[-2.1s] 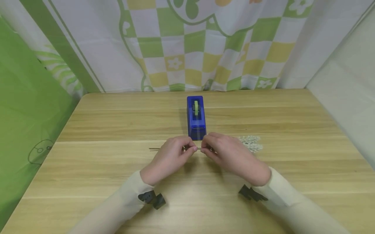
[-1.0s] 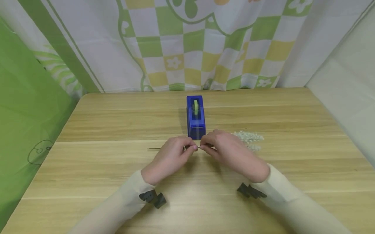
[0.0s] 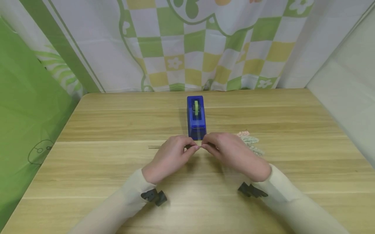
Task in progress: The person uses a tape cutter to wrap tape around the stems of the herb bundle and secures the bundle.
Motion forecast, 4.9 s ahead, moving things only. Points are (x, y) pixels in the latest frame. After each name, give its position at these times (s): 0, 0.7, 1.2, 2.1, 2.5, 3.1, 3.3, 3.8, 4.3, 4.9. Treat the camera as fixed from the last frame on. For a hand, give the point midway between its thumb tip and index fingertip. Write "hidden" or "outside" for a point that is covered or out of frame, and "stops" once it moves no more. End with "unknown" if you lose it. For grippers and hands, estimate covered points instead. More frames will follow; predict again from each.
left hand: (200, 148) (199, 147) (199, 146) (199, 144) (198, 143) (199, 142) stops
right hand: (206, 147) (206, 148) (205, 145) (206, 143) (206, 143) stops

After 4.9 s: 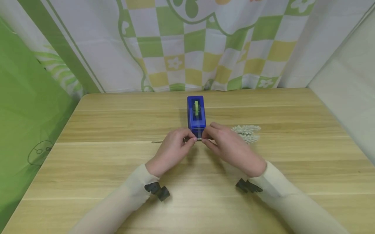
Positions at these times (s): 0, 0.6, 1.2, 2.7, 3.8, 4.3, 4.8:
left hand: (198, 140) (199, 140) (199, 138) (198, 130) (198, 130) (198, 129) (198, 134)

